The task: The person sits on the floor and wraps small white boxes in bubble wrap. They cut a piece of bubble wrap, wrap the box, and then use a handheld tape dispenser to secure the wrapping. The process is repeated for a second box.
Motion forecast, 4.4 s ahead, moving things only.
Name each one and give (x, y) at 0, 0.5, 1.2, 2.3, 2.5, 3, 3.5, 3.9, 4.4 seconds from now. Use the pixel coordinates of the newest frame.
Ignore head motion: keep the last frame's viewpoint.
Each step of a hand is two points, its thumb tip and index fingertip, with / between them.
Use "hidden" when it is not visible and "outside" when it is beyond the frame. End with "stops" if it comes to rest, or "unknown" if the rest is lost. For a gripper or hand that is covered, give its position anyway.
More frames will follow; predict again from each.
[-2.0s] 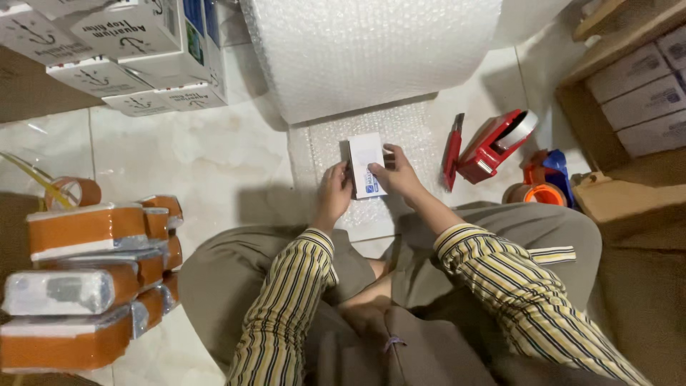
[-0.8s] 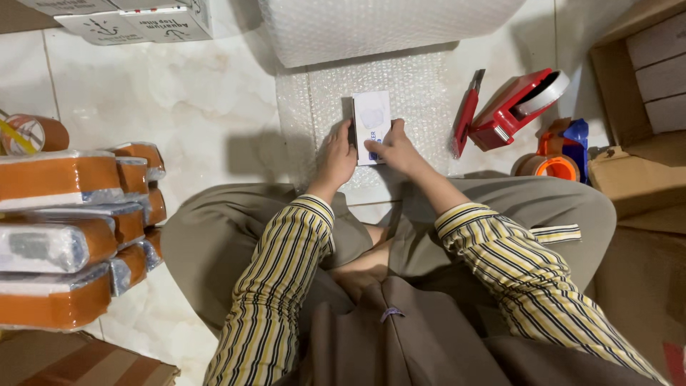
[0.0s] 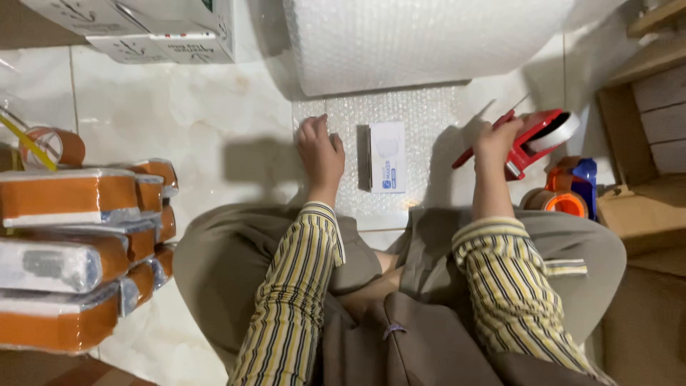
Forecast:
small white Wave Maker box: (386, 157) (386, 157) (386, 157) (386, 157) (386, 157) (386, 157) (386, 157) (387, 155) (411, 138)
red utility knife: (482, 139) (407, 77) (328, 91) (466, 106) (470, 114) (471, 137) stops
left hand: (335, 137)/(326, 118) (342, 136)/(324, 111) (345, 136)/(318, 111) (345, 134)/(317, 106) (346, 139)/(322, 112) (323, 154)/(296, 142) (320, 161)/(313, 140) (328, 167)/(322, 149) (326, 183)/(325, 183)
right hand: (489, 128)/(511, 117) (387, 79)/(375, 72) (318, 106)/(303, 88) (468, 110)/(476, 86) (470, 119)/(476, 88) (431, 161)/(449, 131) (431, 157)/(452, 130) (368, 193)/(400, 154) (411, 165)/(433, 138)

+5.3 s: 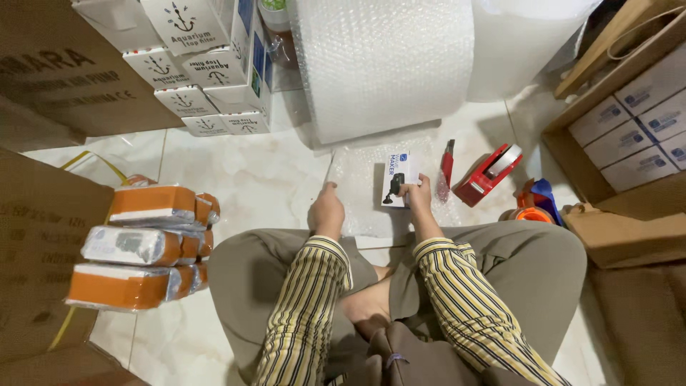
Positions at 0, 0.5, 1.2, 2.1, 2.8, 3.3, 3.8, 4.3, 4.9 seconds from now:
small white Wave Maker box: (401, 179) (392, 182) (379, 195) (384, 182) (379, 198) (385, 201) stops
cut sheet of bubble wrap: (384, 190) (377, 198) (378, 195) (380, 194) (382, 195) (387, 201) stops
left hand: (329, 199)/(335, 186) (347, 222)/(339, 207) (378, 226)/(375, 229) (373, 238)/(362, 220) (367, 222)/(351, 191) (370, 215)/(353, 193) (368, 205)/(354, 201) (362, 203)/(356, 207) (366, 204)/(359, 210)
right hand: (397, 193)/(414, 175) (394, 199)/(410, 170) (381, 210)/(371, 184) (395, 193)/(383, 168) (389, 213)/(381, 180) (389, 206)/(409, 196) (396, 189)/(412, 195) (398, 186)/(411, 196) (401, 185)/(413, 196)

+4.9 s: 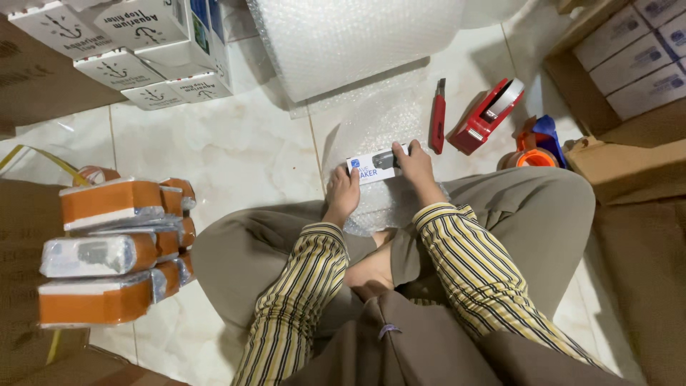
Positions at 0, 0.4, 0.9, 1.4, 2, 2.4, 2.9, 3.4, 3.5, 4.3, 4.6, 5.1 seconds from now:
cut sheet of bubble wrap: (381, 164) (381, 161) (379, 162) (374, 145) (374, 144) (371, 153) (374, 170) (372, 170) (372, 169) (373, 144) stops
left hand: (355, 168)/(348, 175) (355, 166)/(346, 173) (384, 235)/(375, 212) (370, 170)/(368, 174) (370, 154)/(368, 154) (382, 182)/(377, 187) (351, 200)/(344, 167) (352, 203)/(347, 162) (346, 202)/(343, 169) (360, 171)/(363, 177) (362, 159)/(363, 156) (372, 158)/(371, 156)
right hand: (392, 143)/(405, 152) (393, 143)/(407, 151) (389, 224)/(372, 186) (395, 166)/(391, 162) (385, 152)/(387, 152) (387, 154)/(380, 138) (376, 186)/(370, 159) (386, 185)/(368, 157) (385, 185)/(369, 157) (385, 182)/(386, 173) (386, 160)/(383, 158) (383, 155)/(382, 154)

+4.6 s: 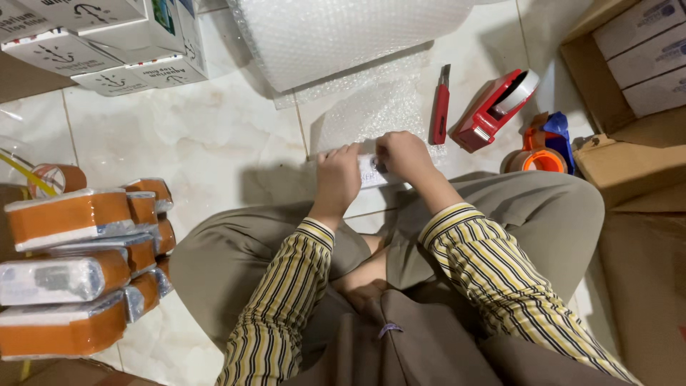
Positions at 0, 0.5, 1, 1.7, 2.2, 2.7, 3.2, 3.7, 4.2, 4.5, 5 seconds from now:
small white Wave Maker box: (371, 170) (370, 173) (370, 165) (369, 186) (372, 189) (368, 170) (364, 170) (362, 165) (355, 161) (357, 159) (348, 161)
cut sheet of bubble wrap: (372, 144) (372, 148) (372, 143) (375, 168) (374, 176) (371, 157) (365, 161) (362, 158) (355, 156) (356, 155) (350, 158)
left hand: (359, 162)/(360, 158) (370, 158)/(368, 156) (365, 143)/(369, 138) (360, 168)/(362, 147) (356, 151)/(355, 156) (359, 129)/(352, 132) (364, 133)/(356, 136) (362, 139)/(355, 141) (362, 159)/(360, 148) (360, 158)/(362, 144) (285, 155)/(291, 156)
right hand: (384, 158)/(381, 156) (381, 153)/(380, 153) (378, 176)/(370, 151) (372, 190)/(364, 169) (370, 190)/(362, 173) (372, 178)/(358, 149) (370, 171)/(359, 155) (369, 175)/(365, 154) (372, 163)/(372, 126) (368, 145)/(374, 150) (363, 145)/(373, 152)

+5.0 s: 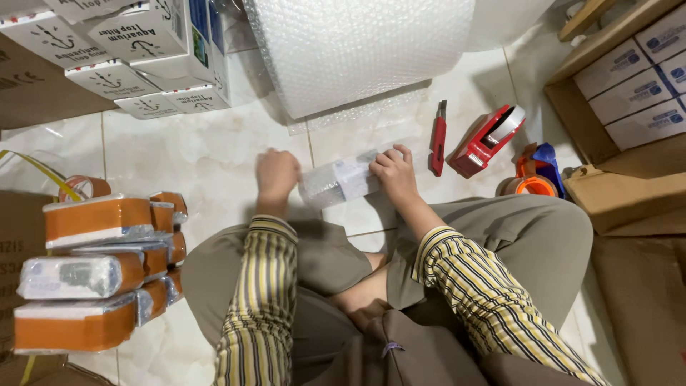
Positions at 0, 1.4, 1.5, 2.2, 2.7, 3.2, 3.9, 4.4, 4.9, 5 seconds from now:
small white Wave Maker box: (354, 180) (371, 174) (371, 174) (360, 176) (358, 173) (354, 168) (359, 174) (367, 181) (369, 187) (371, 191)
cut sheet of bubble wrap: (356, 178) (366, 174) (365, 174) (360, 173) (358, 170) (354, 167) (359, 170) (367, 173) (369, 181) (370, 184)
left hand: (296, 173)/(302, 173) (367, 170)/(374, 170) (367, 171)/(374, 168) (368, 174)/(366, 179) (370, 175)/(367, 159) (363, 181)/(359, 181) (363, 172)/(336, 164) (364, 169)/(356, 166) (369, 173)/(363, 175) (368, 172)/(362, 175)
right hand: (368, 167)/(377, 173) (480, 163)/(481, 165) (476, 168)/(474, 171) (368, 161)/(369, 172) (368, 167)/(381, 174) (366, 164)/(364, 137) (377, 161)/(372, 146) (378, 161)/(371, 150) (376, 175)/(375, 162) (382, 186)/(378, 159)

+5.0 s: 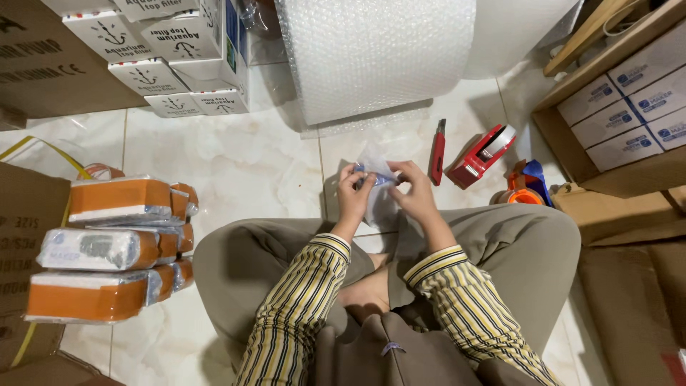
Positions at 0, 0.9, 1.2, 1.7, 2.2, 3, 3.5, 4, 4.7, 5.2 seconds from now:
left hand: (374, 177)/(369, 180) (379, 183)/(374, 184) (376, 182)/(373, 179) (371, 179)/(357, 173) (372, 176)/(370, 175) (376, 174)/(367, 172) (377, 179)/(377, 163) (376, 179)/(380, 181) (388, 196)/(388, 186) (395, 200)/(396, 186)
right hand: (387, 188)/(385, 163) (385, 181)/(388, 169) (391, 185)/(388, 168) (389, 184)/(396, 169) (386, 175)/(384, 166) (385, 176)/(397, 167) (381, 181)/(387, 165) (388, 184)/(389, 176) (390, 197)/(390, 184) (398, 196)/(397, 201)

